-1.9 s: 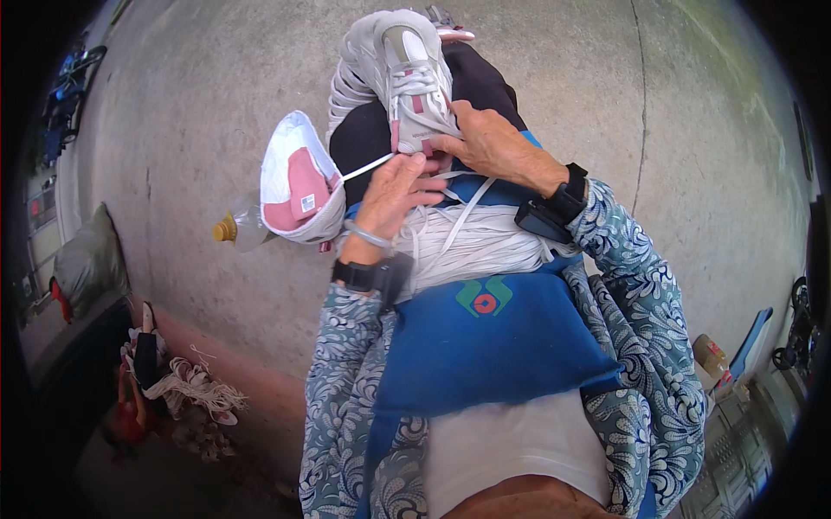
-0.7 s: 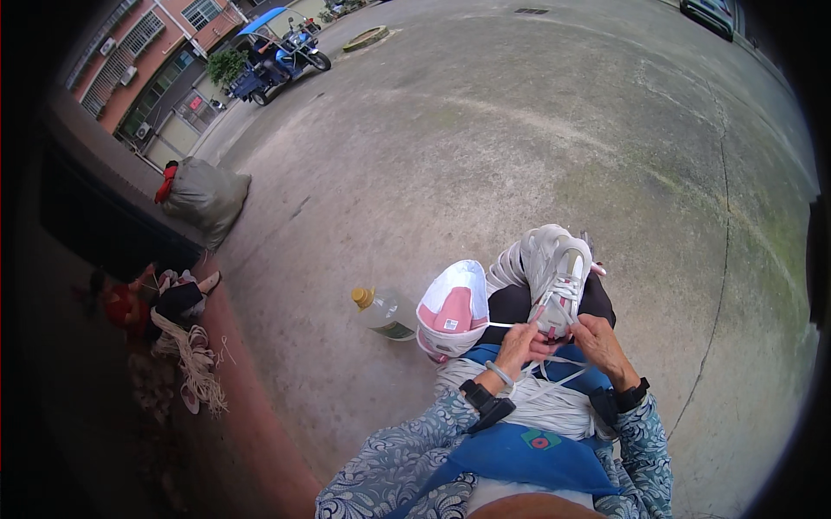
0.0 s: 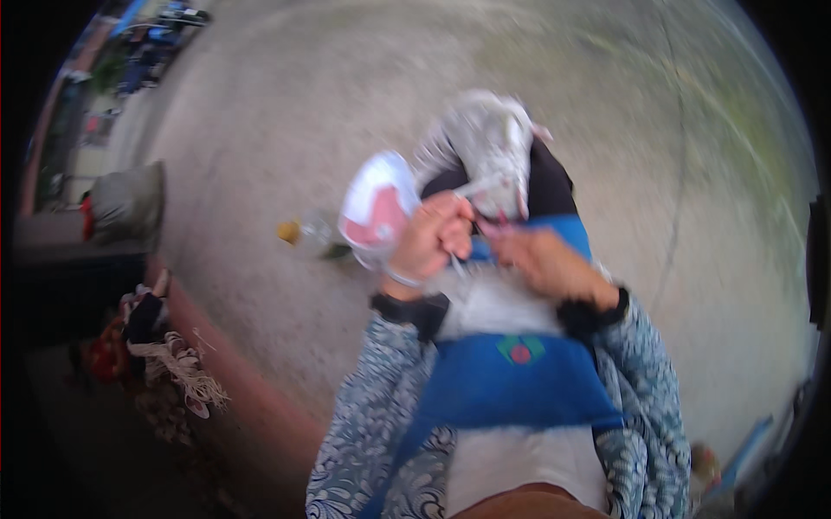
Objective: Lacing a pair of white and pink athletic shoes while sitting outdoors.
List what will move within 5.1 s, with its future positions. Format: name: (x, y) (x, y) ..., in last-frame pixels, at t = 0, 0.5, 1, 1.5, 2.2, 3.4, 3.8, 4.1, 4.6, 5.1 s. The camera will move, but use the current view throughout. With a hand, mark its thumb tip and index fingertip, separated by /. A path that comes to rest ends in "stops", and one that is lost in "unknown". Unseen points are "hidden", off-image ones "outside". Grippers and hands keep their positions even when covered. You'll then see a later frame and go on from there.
flat white shoelace: (475, 189) (514, 217) (503, 175) (494, 196) (500, 193) (512, 180) (508, 176) (502, 183) stops
left hand: (451, 196)/(466, 214) (508, 283)/(508, 312) (221, 254)/(228, 255) (177, 296)/(179, 292) (149, 301)/(147, 286) (465, 171)/(461, 175) (462, 159)/(453, 164) (453, 169)/(442, 169) (453, 177)/(446, 176) (449, 180)/(452, 172)
right hand: (507, 256)/(505, 257) (510, 209)/(491, 215) (592, 184)/(585, 190) (597, 194)/(594, 196) (594, 189)/(595, 192) (601, 196)/(604, 208) (605, 192)/(600, 186) (598, 213)/(591, 207) (596, 215)/(589, 212) (532, 255)/(531, 243)

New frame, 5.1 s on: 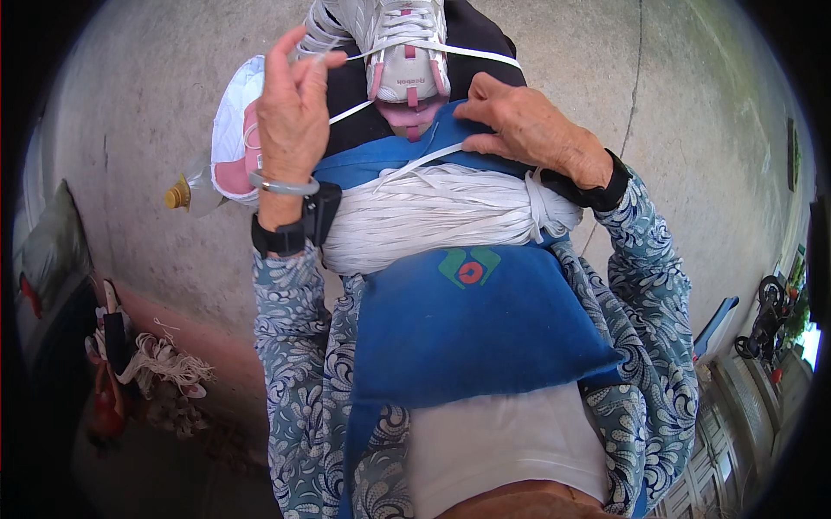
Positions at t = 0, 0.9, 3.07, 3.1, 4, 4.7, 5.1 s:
white and pink sneaker: (409, 52) (409, 56) (412, 50) (414, 49) (412, 33) (401, 22) (403, 32)
flat white shoelace: (415, 44) (409, 43) (419, 42) (420, 41) (411, 25) (409, 26) (405, 29)
left hand: (322, 58)/(327, 45) (360, 48)/(359, 43) (382, 49)/(389, 42) (384, 49)/(390, 42) (424, 47)/(428, 41) (425, 44)/(421, 40) (400, 47)/(392, 59)
right hand: (475, 133)/(471, 116) (477, 119)/(474, 107) (456, 41)/(463, 38) (457, 43)/(464, 40) (439, 39)/(442, 32) (430, 71)/(436, 52) (436, 60)/(436, 25)

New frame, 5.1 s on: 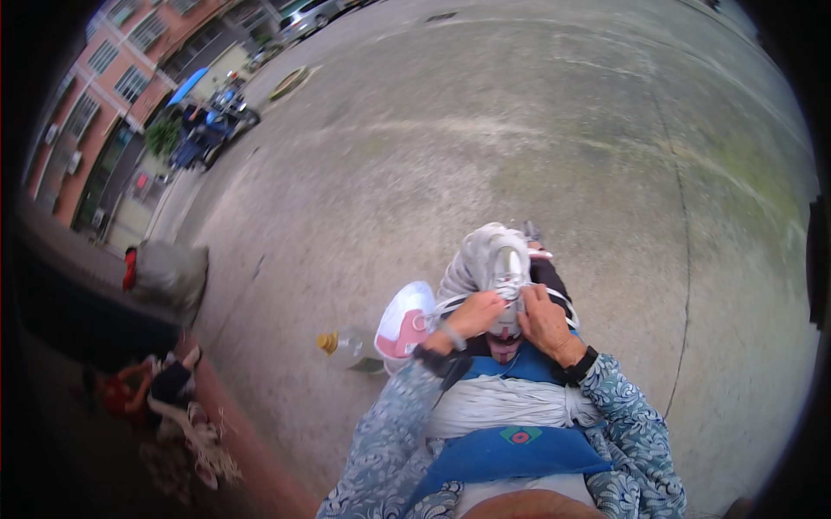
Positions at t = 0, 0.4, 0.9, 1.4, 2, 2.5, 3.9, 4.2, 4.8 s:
flat white shoelace: (509, 293) (500, 300) (507, 291) (500, 356) (542, 353) (512, 332) (504, 316) (511, 309) (521, 301)
left hand: (505, 305)/(500, 312) (459, 287)/(475, 297) (507, 363)/(516, 362) (505, 310)/(526, 316) (556, 424)/(556, 437) (499, 325)/(515, 333) (189, 361)/(192, 358) (373, 332)/(375, 304) (502, 306)/(499, 304)
right hand: (524, 315)/(526, 292) (507, 317)/(498, 322) (499, 352)/(490, 349) (481, 471)/(470, 471) (525, 329)/(516, 341) (516, 353)/(515, 368) (769, 213)/(759, 213) (553, 334)/(542, 338) (524, 330)/(514, 341)

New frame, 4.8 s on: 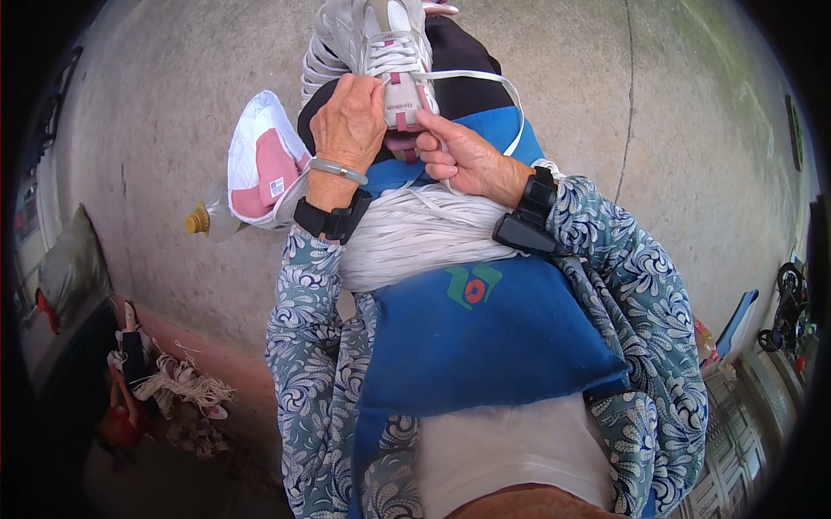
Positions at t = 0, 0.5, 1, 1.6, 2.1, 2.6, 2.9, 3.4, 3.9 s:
flat white shoelace: (409, 74) (410, 82) (416, 78) (410, 76) (386, 87) (417, 119) (443, 104) (432, 94) (425, 84)
left hand: (382, 86)/(377, 84) (388, 87)/(383, 85) (389, 80)/(386, 74) (407, 121)/(396, 117) (398, 110)/(410, 115) (396, 88)/(428, 91) (602, 222)/(598, 228) (398, 106)/(391, 96) (378, 92)/(376, 84)
right hand: (423, 111)/(412, 129) (418, 124)/(411, 140) (417, 116)/(416, 127) (437, 104)/(435, 106) (410, 85)/(415, 77) (497, 205)/(501, 191) (471, 79)/(463, 102) (492, 136)/(486, 128) (468, 104)/(468, 116)

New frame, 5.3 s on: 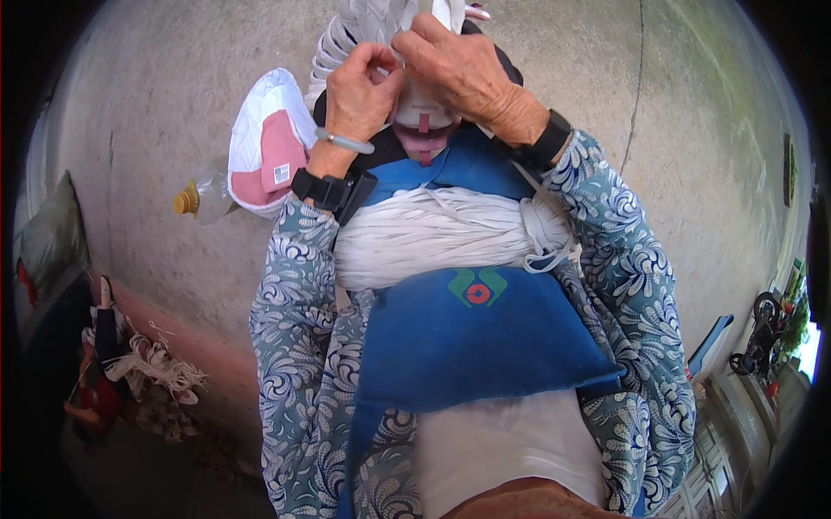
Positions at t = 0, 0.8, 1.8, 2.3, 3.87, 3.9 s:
white and pink sneaker: (422, 86) (423, 89) (426, 83) (424, 74) (437, 73) (438, 73)
flat white shoelace: (400, 62) (412, 66) (459, 88) (461, 88) (448, 84) (449, 84)
left hand: (405, 67)/(393, 60) (401, 67)/(409, 71) (416, 78)/(410, 76) (427, 128)/(436, 135) (429, 92)/(437, 82) (428, 91)/(436, 81)
right hand: (413, 68)/(406, 50) (430, 74)/(423, 57) (539, 119)/(542, 116) (523, 108)/(519, 102) (471, 91)/(469, 83) (471, 92)/(469, 83)

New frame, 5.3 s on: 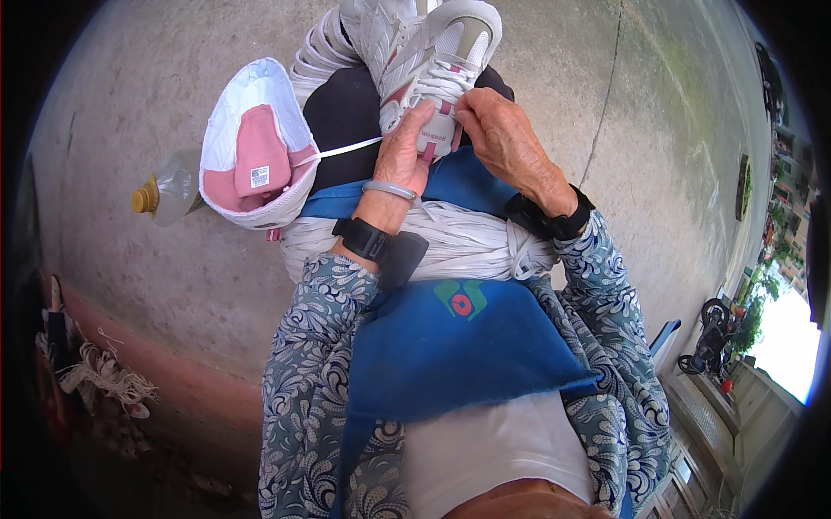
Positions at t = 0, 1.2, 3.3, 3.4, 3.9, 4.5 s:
white and pink sneaker: (443, 83) (431, 78) (450, 102) stops
flat white shoelace: (447, 96) (431, 89) (478, 109) (481, 112) (478, 116) (417, 94)
left hand: (433, 103)/(435, 96) (439, 126)/(430, 99) (36, 301)/(36, 288) unknown
right hand: (464, 113)/(467, 112) (451, 122)/(439, 107) (647, 80)/(634, 65) (652, 86)/(640, 69) (639, 88)/(629, 67) (541, 129)/(534, 125)

